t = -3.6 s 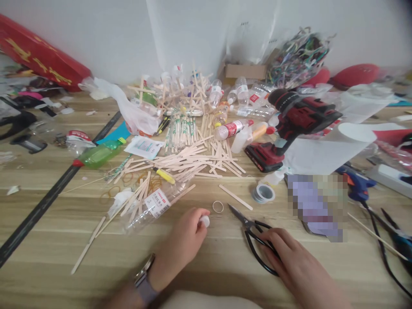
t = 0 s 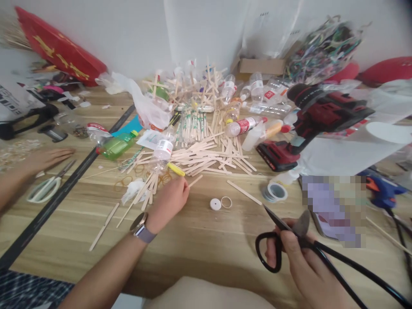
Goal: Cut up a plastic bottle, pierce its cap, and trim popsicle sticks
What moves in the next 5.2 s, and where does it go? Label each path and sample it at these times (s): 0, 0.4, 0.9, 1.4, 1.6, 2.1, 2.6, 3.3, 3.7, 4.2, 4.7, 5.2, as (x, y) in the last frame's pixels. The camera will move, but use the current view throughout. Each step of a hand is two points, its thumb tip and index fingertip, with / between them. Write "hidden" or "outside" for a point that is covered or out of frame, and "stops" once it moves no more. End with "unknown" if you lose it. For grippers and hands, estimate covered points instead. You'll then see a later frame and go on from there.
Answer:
black scissors: (297, 237) (261, 217) (269, 204) (272, 208) (275, 211) (287, 227) (253, 230) (234, 229) (232, 230) (228, 224) (234, 219) (231, 222)
wooden popsicle stick: (192, 184) (221, 210) (212, 206) (212, 210) (213, 211) (229, 234) (227, 234) (222, 235) (221, 235) (216, 235) (225, 233) (223, 234)
left hand: (186, 187)/(186, 192) (216, 211)/(213, 216) (207, 211)/(203, 218) (206, 215)/(203, 222) (206, 216)/(203, 224) (219, 233)/(220, 236) (210, 261)/(214, 251) (211, 263)/(213, 254) (210, 263)/(213, 255) (205, 260)/(209, 259) (211, 255)/(216, 252) (210, 254)/(216, 251)
right hand: (277, 228)/(273, 246) (244, 212)/(261, 244) (253, 201)/(267, 230) (256, 205)/(269, 240) (259, 206)/(271, 239) (271, 221)/(257, 208) (248, 236)/(252, 243) (255, 242)/(249, 245) (252, 242)/(247, 245) (243, 236)/(245, 243) (248, 229)/(254, 235) unknown

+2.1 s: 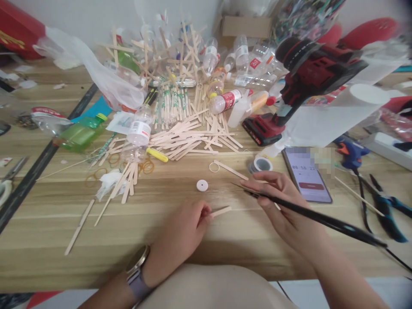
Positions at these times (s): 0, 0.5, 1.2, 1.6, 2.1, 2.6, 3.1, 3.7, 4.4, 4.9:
black scissors: (274, 199) (240, 205) (222, 207) (221, 208) (216, 203) (221, 198) (219, 201) (216, 205) (215, 210) (221, 200)
wooden popsicle stick: (218, 213) (215, 213) (210, 214) (209, 215) (203, 217) (213, 213) (211, 214) (210, 214) (202, 218) (215, 213)
left hand: (208, 214)/(209, 216) (200, 241)/(204, 230) (201, 242)/(203, 234) (200, 242)/(203, 235) (194, 242)/(199, 240) (200, 235)/(205, 231) (200, 235)/(205, 230) (199, 235)/(206, 231) (177, 231)/(190, 230) (200, 235)/(207, 230)
right hand: (258, 196)/(243, 184) (236, 212)/(239, 217) (242, 216)/(237, 219) (240, 216)/(235, 220) (231, 213)/(233, 218) (235, 206)/(241, 210) unknown

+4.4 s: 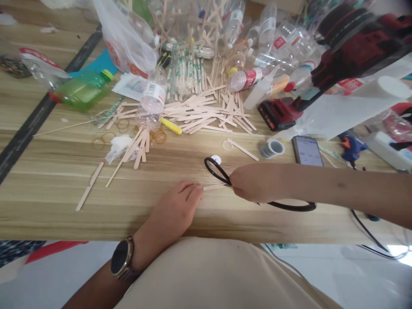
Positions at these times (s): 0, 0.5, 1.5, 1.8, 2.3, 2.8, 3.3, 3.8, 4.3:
black scissors: (229, 182) (236, 174) (227, 181) (231, 182) (220, 186) (220, 191) (219, 192) (236, 186) (223, 189)
wooden popsicle stick: (218, 187) (227, 185) (224, 186) (217, 185) (217, 185) (217, 185) (217, 185) (217, 185) (221, 172)
left hand: (193, 197)/(205, 197) (212, 203)/(218, 200) (211, 203)/(218, 202) (186, 192)/(196, 197) (169, 180)/(183, 178) (168, 177)/(182, 173) (168, 178)/(182, 174) (177, 176)/(189, 174) (209, 181)/(213, 190)
right hand: (241, 189)/(251, 201) (243, 178)/(253, 190) (243, 186)/(245, 194) (237, 185)/(246, 199) (247, 191)/(245, 199) (250, 193)/(246, 199) (250, 192)/(246, 202) (233, 190)/(244, 202) (252, 192)/(242, 195)

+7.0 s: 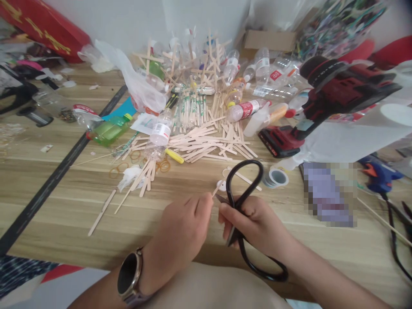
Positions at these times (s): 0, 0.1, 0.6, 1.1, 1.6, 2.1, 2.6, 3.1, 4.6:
black scissors: (237, 215) (237, 221) (239, 217) (245, 222) (241, 219) (240, 220) (246, 219) (249, 227) (246, 217)
wooden popsicle stick: (216, 191) (216, 192) (218, 194) (221, 193) (222, 194) (222, 195) (223, 194) (224, 195) (222, 192)
left hand: (202, 204)/(208, 211) (202, 205)/(209, 210) (204, 208)/(212, 210) (205, 210)/(215, 209) (205, 211)/(214, 211) (206, 210)/(215, 212) (203, 212)/(214, 211) (206, 214)/(216, 215) (203, 212)/(213, 213)
right hand: (219, 203)/(223, 228) (222, 205)/(224, 220) (224, 205)/(225, 225) (225, 208)/(227, 221) (224, 208)/(226, 229) (222, 209)/(225, 234) (224, 211)/(224, 224) (224, 215)/(226, 227) (224, 211)/(222, 223)

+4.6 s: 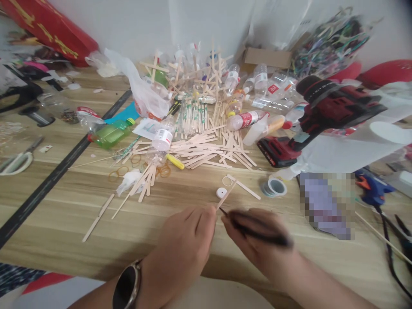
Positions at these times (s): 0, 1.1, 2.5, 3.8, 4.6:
black scissors: (248, 226) (253, 226) (245, 226) (247, 229) (231, 231)
left hand: (205, 219)/(215, 220) (216, 226)/(222, 225) (210, 213)/(213, 223) (205, 225)/(218, 214) (200, 219)/(214, 210)
right hand: (226, 219)/(223, 231) (228, 224)/(231, 240) (224, 224)/(221, 223) (229, 222)/(230, 236) (223, 215)/(223, 219)

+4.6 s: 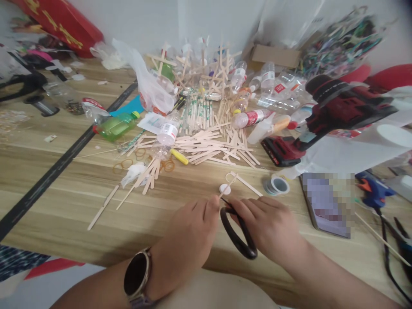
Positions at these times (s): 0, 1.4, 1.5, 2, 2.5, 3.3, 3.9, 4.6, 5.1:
black scissors: (236, 225) (243, 206) (246, 207) (246, 226) (249, 213) (247, 213) (251, 205) stops
wooden popsicle stick: (224, 192) (222, 199) (226, 197) (223, 205) (229, 200) (224, 197) (228, 198) (229, 195) (230, 194)
left hand: (206, 212)/(220, 204) (219, 213)/(221, 202) (219, 207)/(222, 202) (229, 213)/(227, 222) (221, 211)/(222, 230) (225, 204)/(228, 221) (223, 210)/(223, 228) (222, 212)/(226, 223) (220, 213)/(226, 210)
right hand: (229, 208)/(227, 214) (229, 207)/(232, 215) (233, 207)/(235, 211) (240, 212)/(239, 217) (233, 208)/(234, 227) (239, 203)/(240, 210) (237, 205)/(241, 215) (237, 205)/(243, 215) (235, 204)/(241, 218)

